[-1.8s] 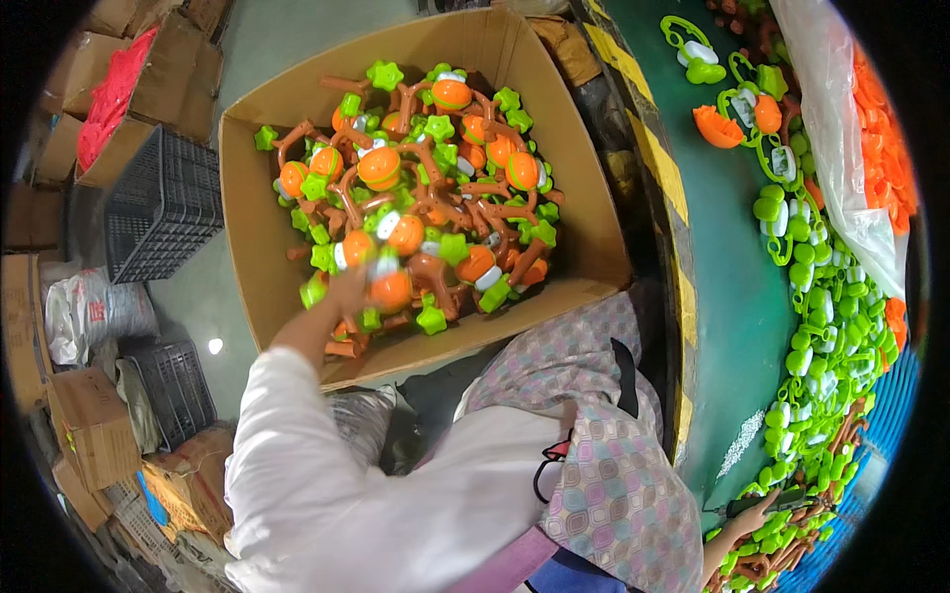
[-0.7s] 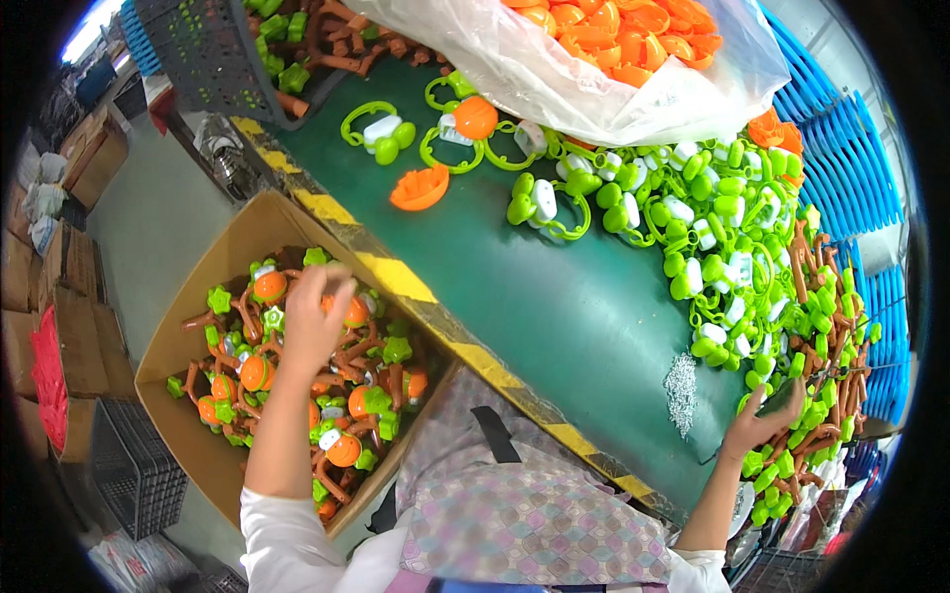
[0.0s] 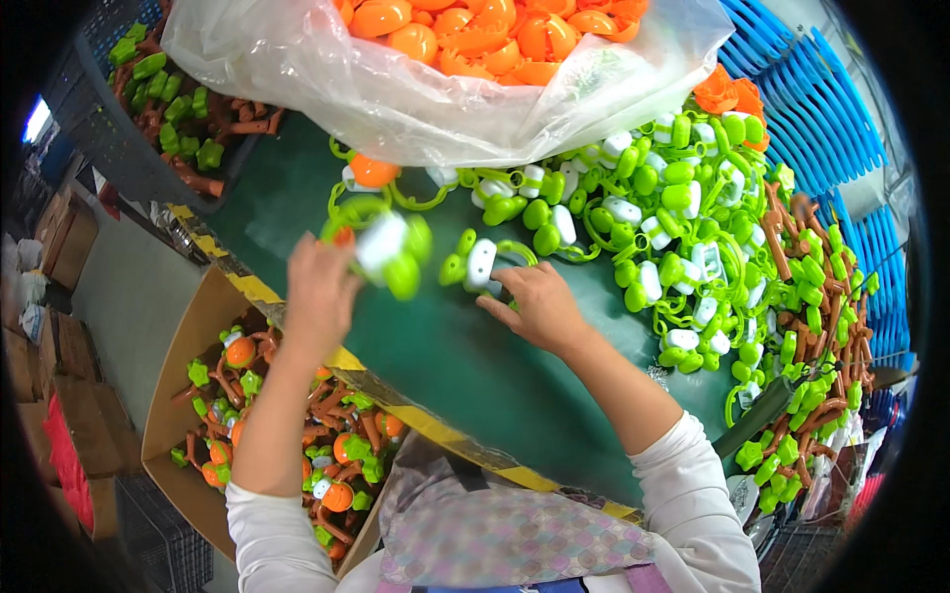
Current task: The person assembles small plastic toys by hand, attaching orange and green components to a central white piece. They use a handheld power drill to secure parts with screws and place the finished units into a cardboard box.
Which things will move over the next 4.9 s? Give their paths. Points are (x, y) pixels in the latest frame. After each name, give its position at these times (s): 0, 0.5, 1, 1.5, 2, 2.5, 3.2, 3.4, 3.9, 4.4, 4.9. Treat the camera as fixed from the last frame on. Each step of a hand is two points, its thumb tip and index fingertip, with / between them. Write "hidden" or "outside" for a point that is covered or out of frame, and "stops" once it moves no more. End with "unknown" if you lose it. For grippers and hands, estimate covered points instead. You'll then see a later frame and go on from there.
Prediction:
clear plastic bag of orange shells: (460, 59) (461, 41) (491, 4) (477, 11) outside (485, 13) outside outside (446, 12) (462, 8) outside
green ring with white eye piece: (378, 245) (442, 296) stops
green ring with white eye piece: (493, 268) (516, 281) stops
left hand: (350, 278)/(348, 252) (379, 105)/(369, 118) outside (331, 55)/(328, 43) (288, 225)/(258, 213) (306, 149)/(294, 134) (412, 36)/(396, 16) (388, 28)/(366, 8) (257, 130)/(233, 122) (301, 32)/(281, 34) (288, 76)/(284, 71)
right hand: (487, 303)/(497, 280) (486, 137)/(494, 97) (484, 31)/(473, 13) (478, 29)/(475, 20) (478, 64)/(451, 28) (454, 46)/(458, 10) outside outside (459, 105)/(440, 83) (513, 136)/(485, 103) (510, 118)/(486, 87)

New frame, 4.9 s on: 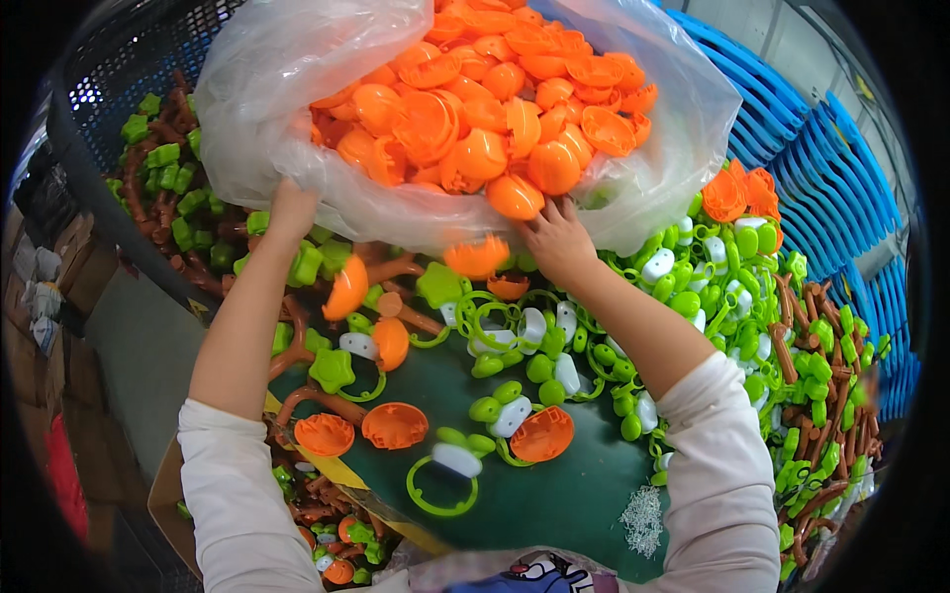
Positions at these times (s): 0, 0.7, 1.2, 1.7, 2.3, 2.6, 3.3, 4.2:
clear plastic bag of orange shells: (468, 111) (465, 113) (485, 298) stops
green ring with white eye piece: (448, 471) (448, 471) (448, 471) (448, 471) (486, 465) (522, 485) (522, 501) (569, 513)
brown branch with green star: (294, 344) (294, 344) (294, 344) (294, 344) (294, 344) (314, 357) (456, 549) (466, 553)
orange half shell: (542, 434) (542, 434) (542, 434) (526, 449) (560, 444) stops
orange half shell: (324, 434) (324, 434) (324, 434) (374, 434) stops
orange half shell: (393, 425) (393, 425) (393, 425) (418, 457) (420, 465) stops
left hand: (308, 187)/(305, 178) (204, 59)/(204, 66) (393, 460)/(368, 424) (411, 453)/(357, 416) (327, 408)/(307, 382) (298, 395)/(277, 380) (425, 589)/(441, 586) (494, 549)/(511, 538)
right hand: (529, 240)/(507, 207) (503, 273)/(499, 232) (540, 212)/(542, 169) (492, 468)/(490, 426) (479, 513)/(490, 503) (554, 508)/(551, 498) (533, 542)/(537, 538) (542, 554)/(544, 541)

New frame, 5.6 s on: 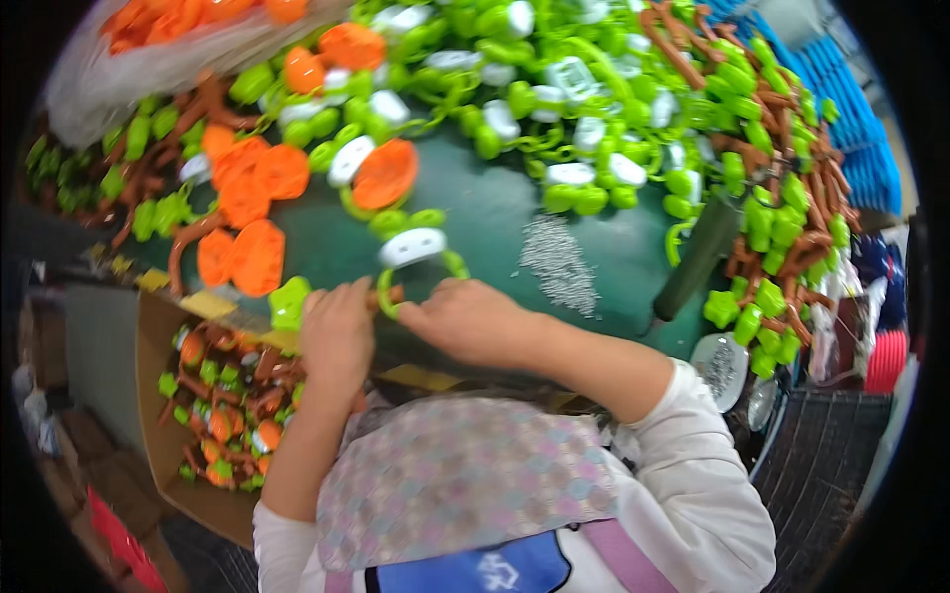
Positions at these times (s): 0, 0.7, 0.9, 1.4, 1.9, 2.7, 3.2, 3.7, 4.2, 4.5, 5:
green ring with white eye piece: (417, 262) (393, 271) (387, 274) (382, 267) (373, 267) (374, 267) (379, 272) (385, 275) (386, 276) (379, 264) (376, 269)
brown branch with green star: (327, 307) (325, 316) (318, 322) (312, 322) (300, 327) (306, 329) (307, 327) (313, 338) (313, 333) (303, 323) (312, 330)
brown branch with green star: hidden (691, 48) (675, 48) (620, 21) (484, 292) (502, 300) (482, 262) (472, 261) stops
orange half shell: (384, 173) (384, 173) (384, 173) (384, 173) (384, 173) (384, 173) (384, 173) (384, 173) (381, 175) (409, 350) (379, 306)
left hand: (365, 306)/(363, 285) (405, 333)/(401, 318) (400, 337)/(395, 322) (391, 328)/(388, 313) (391, 332)/(386, 311) (392, 325)/(387, 306) (395, 335)/(391, 322) (344, 310)/(338, 288) (404, 338)/(402, 312) (389, 329)/(390, 308) (381, 333)/(389, 304)
right hand: (416, 338)/(408, 323) (636, 16)/(656, 11) (595, 37)/(606, 13) outside (452, 289)/(415, 234) (453, 308)/(455, 287) (425, 261)/(427, 246) (428, 334)/(408, 320) (418, 179)/(407, 171) (455, 345)/(445, 337) (431, 339)/(417, 325)

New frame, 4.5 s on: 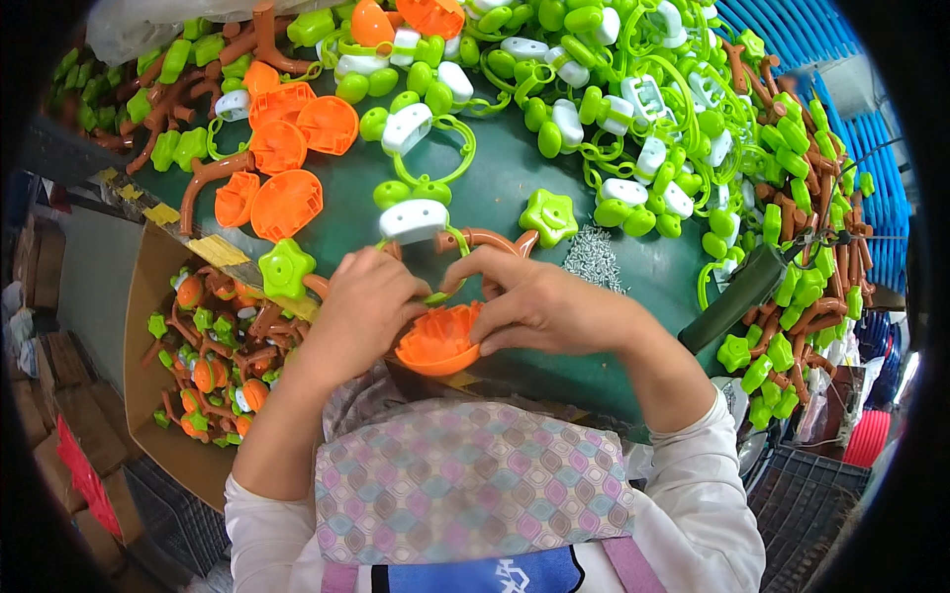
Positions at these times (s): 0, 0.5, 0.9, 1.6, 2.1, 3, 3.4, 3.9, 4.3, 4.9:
green ring with white eye piece: (419, 240) (416, 244) (395, 251) (384, 267) (391, 271) (386, 256) (384, 244) (394, 230) (401, 240) (464, 260)
brown branch with green star: (324, 288) (333, 296) (299, 281) (295, 264) (301, 286) (288, 276) (297, 263) (299, 270) (301, 273) (348, 196)
brown branch with green star: (518, 252) (518, 252) (494, 276) (476, 276) (479, 290) (471, 279) (478, 285) (481, 335) (479, 347) (477, 360)
orange half shell: (441, 339) (413, 285) (396, 275) (385, 265) (387, 290) (382, 281) (387, 272) hidden hidden hidden
orange half shell: hidden hidden hidden hidden hidden outside (427, 210) (392, 275) (395, 287) (423, 279)
left hand: (414, 312)/(420, 289) (409, 314)/(419, 284) (392, 296)/(377, 250) (373, 270)/(362, 240) (378, 293)/(364, 266) (374, 282)/(363, 247) (381, 288)/(369, 241) (390, 305)/(376, 254) (385, 310)/(381, 259) (426, 283)/(412, 229)
right hand: (487, 342)/(479, 332) (458, 330)/(447, 313) (462, 266)/(458, 238) (322, 236)/(313, 205) outside outside (453, 225)/(442, 154) (427, 314)/(382, 246) (427, 328)/(392, 255) (392, 221)/(393, 200)

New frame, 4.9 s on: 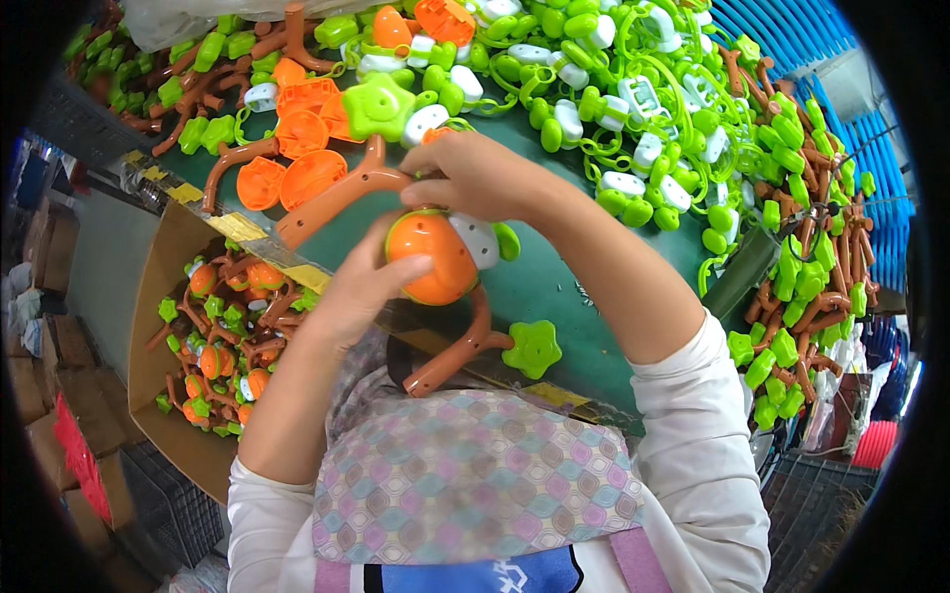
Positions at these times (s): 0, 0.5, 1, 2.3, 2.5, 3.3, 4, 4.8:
green ring with white eye piece: (469, 242) (511, 277) (430, 254) (490, 247) (488, 248) (473, 248) (445, 241) (477, 249)
brown branch with green star: (365, 178) (413, 239) (339, 201) (430, 174) (427, 174) (406, 175) (372, 183) (405, 183)
brown branch with green star: (478, 338) (515, 362) (443, 352) (477, 346) (477, 346) (470, 348) (450, 341) (478, 347)
orange half shell: hidden (474, 319) (397, 276) (454, 256) (452, 257) (436, 262) (411, 257) (445, 263)
orange half shell: (430, 258) (441, 278) hidden hidden hidden hidden hidden hidden
orange half shell: (439, 138) (439, 138) (448, 158) (518, 150) stops
left hand: (432, 256)/(422, 214) (495, 352)/(461, 255) (387, 268)/(383, 238) (456, 235)/(449, 220) (454, 234)/(446, 221) (421, 245)/(423, 221) (405, 241)/(404, 220) (445, 248)/(438, 226)
right hand: (404, 203)/(406, 186) (505, 332)/(477, 244) (459, 194)/(456, 166) (545, 297)/(552, 293) (553, 293)/(560, 284) (565, 271)/(569, 257) (508, 260)/(510, 250) (556, 281)/(580, 266)

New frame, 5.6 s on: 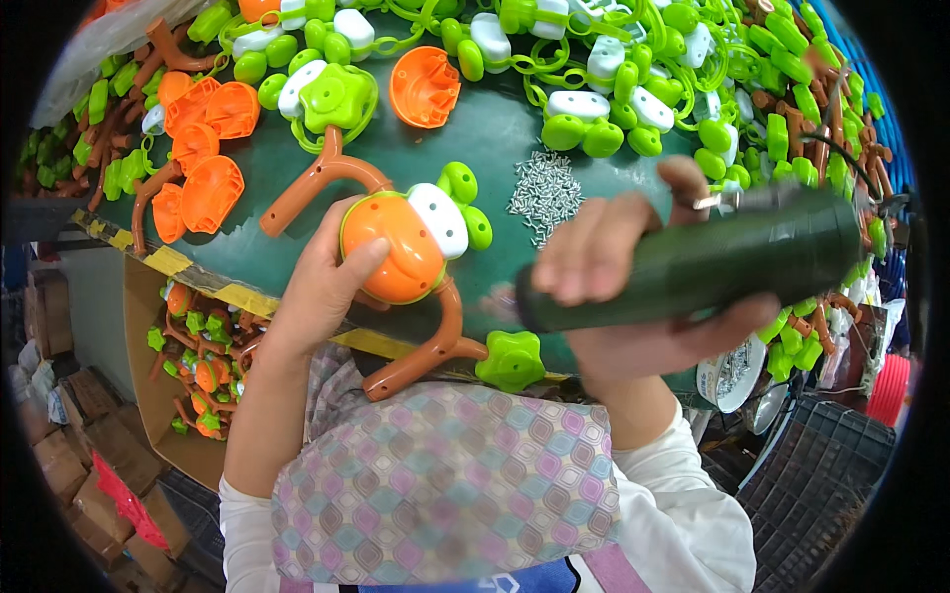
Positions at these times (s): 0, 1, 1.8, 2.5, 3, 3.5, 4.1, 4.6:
dark green electric screwdriver: (690, 264) (744, 254) (732, 251) (705, 225) (605, 136) (649, 203) (562, 209) (729, 295)
green ring with white eye piece: (430, 224) (446, 209) (447, 204) (445, 198) (428, 185) (437, 186) (456, 186) (473, 186)
brown branch with green star: (328, 166) (352, 145) (347, 150) (342, 149) (345, 149) (337, 154) (350, 152) (345, 102)
brown branch with green star: (448, 342) (454, 331) (457, 331) (456, 329) (454, 332) (457, 330) (469, 329) (454, 345)
orange half shell: (392, 249) (406, 230) (424, 254) (412, 233) (415, 237) (405, 231) (419, 227) (432, 222)
left hand: (388, 233)/(382, 203) (404, 231)/(381, 168) (460, 267)/(460, 252) (409, 244)/(411, 223) (413, 236)/(409, 218) (399, 247)/(386, 229) (455, 275)/(426, 172) (450, 274)/(400, 149)
right hand: (793, 334)/(667, 137) (774, 353)/(678, 164) (818, 358)/(730, 106) (765, 369)/(586, 78) (646, 258)/(428, 100) (756, 400)/(507, 66) (626, 333)/(351, 124) (800, 422)/(756, 103)

